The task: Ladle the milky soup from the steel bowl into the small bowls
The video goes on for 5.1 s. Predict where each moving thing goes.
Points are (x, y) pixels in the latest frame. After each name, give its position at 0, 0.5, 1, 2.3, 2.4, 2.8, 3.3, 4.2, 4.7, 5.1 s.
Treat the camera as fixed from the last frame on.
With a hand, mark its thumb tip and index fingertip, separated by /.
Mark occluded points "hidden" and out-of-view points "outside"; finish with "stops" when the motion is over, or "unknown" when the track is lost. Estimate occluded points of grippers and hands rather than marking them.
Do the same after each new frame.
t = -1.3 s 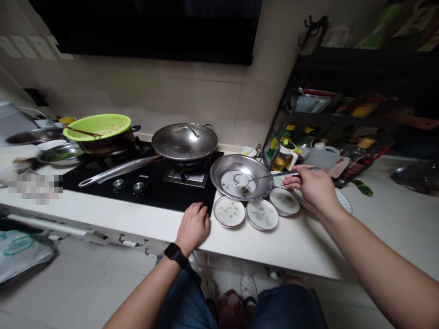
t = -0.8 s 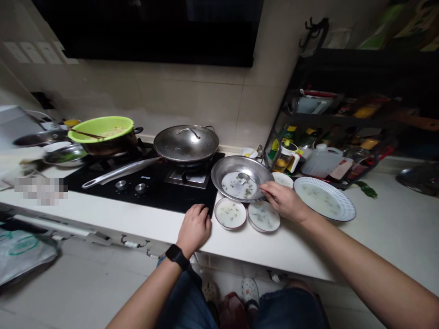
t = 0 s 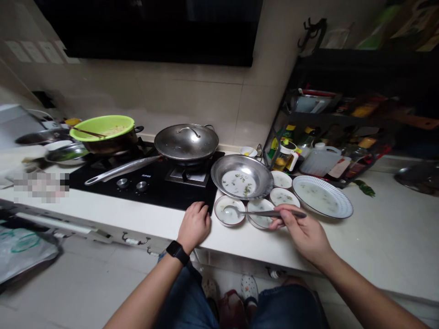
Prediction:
long-handled steel ladle: (265, 213) (267, 200) (266, 173) (263, 209) (262, 207) (269, 190) (260, 173) (263, 213) (267, 196) (265, 175)
right hand: (281, 208)/(274, 210) (284, 185)/(285, 191) (278, 160)/(279, 165) (279, 200)/(274, 204) (278, 195)/(276, 201) (290, 177)/(289, 180) (268, 172)/(265, 172) (276, 212)/(271, 211) (285, 182)/(285, 188) (279, 163)/(279, 168)

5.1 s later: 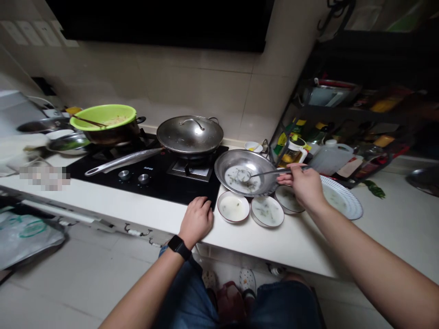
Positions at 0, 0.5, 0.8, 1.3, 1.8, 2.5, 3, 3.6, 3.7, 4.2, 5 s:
long-handled steel ladle: (272, 172) (267, 179) (274, 206) (265, 206) (276, 193) (267, 174) (275, 209) (265, 205) (268, 204) (276, 174) (276, 205)
right hand: (288, 160)/(288, 166) (279, 188)/(272, 186) (292, 213)/(283, 209) (285, 191)/(282, 198) (298, 179)/(296, 185) (272, 178)/(269, 176) (295, 217)/(285, 213) (283, 192)/(283, 198) (286, 191)/(286, 196) (294, 164)/(295, 167) (299, 212)/(288, 207)

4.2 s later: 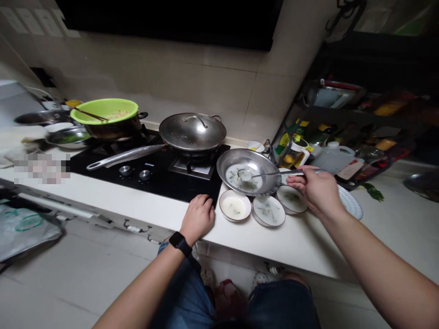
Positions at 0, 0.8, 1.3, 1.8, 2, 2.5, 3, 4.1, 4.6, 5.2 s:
long-handled steel ladle: (279, 174) (279, 204) (266, 206) (280, 178) (275, 173) (280, 184) (268, 207) (270, 179) (285, 206) (269, 210)
right hand: (297, 164)/(297, 167) (302, 212)/(291, 207) (286, 194)/(284, 199) (301, 168)/(301, 171) (292, 163)/(290, 168) (298, 196)/(289, 191) (283, 203)/(278, 203) (273, 188)/(271, 184) (310, 211)/(298, 208) (288, 200)/(283, 206)

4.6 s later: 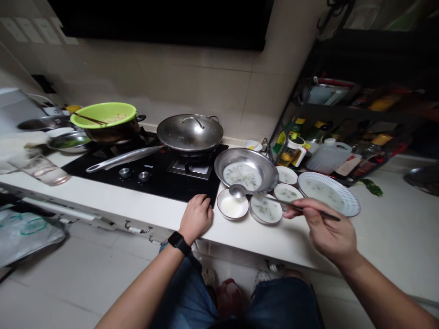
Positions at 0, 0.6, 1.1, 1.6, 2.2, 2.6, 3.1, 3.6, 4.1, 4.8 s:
long-handled steel ladle: (280, 202) (265, 207) (282, 176) (266, 181) (257, 212) (252, 222) hidden hidden hidden (259, 215)
left hand: (209, 206)/(212, 201) (209, 206)/(212, 201) (209, 206)/(212, 200) (208, 205)/(212, 200) (209, 206)/(212, 201) (222, 197)/(228, 191) (249, 192)/(253, 187) (253, 195)/(255, 187) (253, 198)/(258, 192) (201, 198)/(203, 199)
right hand: (304, 207)/(292, 204) (283, 197)/(280, 203) (299, 166)/(297, 170) (279, 192)/(271, 189) (273, 224)/(264, 220) (265, 235)/(254, 225) (226, 237)/(209, 215) (238, 238)/(222, 215) (233, 238)/(217, 214) (275, 222)/(267, 218)

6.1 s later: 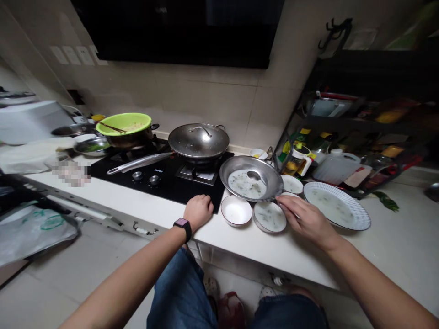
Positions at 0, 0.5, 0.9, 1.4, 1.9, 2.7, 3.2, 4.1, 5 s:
long-handled steel ladle: (271, 193) (260, 219) (272, 211) (269, 186) (266, 220) (288, 185) (273, 192) (279, 200) (316, 229)
right hand: (285, 209)/(274, 202) (279, 238)/(266, 232) (292, 200)/(288, 206) (281, 196)/(274, 191) (290, 233)/(275, 229) (304, 178)/(300, 183) (293, 213)/(281, 203) (298, 191)/(296, 196) (346, 243)/(332, 235)

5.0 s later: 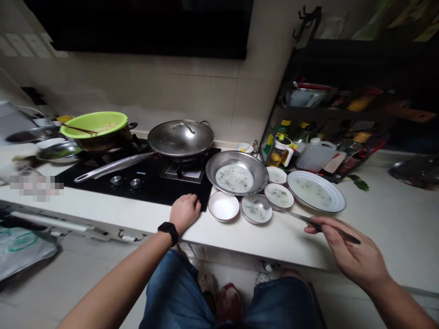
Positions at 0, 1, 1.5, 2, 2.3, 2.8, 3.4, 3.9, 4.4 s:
long-handled steel ladle: (296, 216) (284, 175) (278, 177) (304, 187) (296, 193) (290, 188) (287, 179) (291, 184) (297, 191)
right hand: (322, 226)/(311, 219) (300, 162)/(297, 169) (291, 185)/(284, 181) (324, 180)/(314, 182) (309, 187)/(299, 189) (304, 171)/(303, 177) (299, 170)/(297, 173) unknown

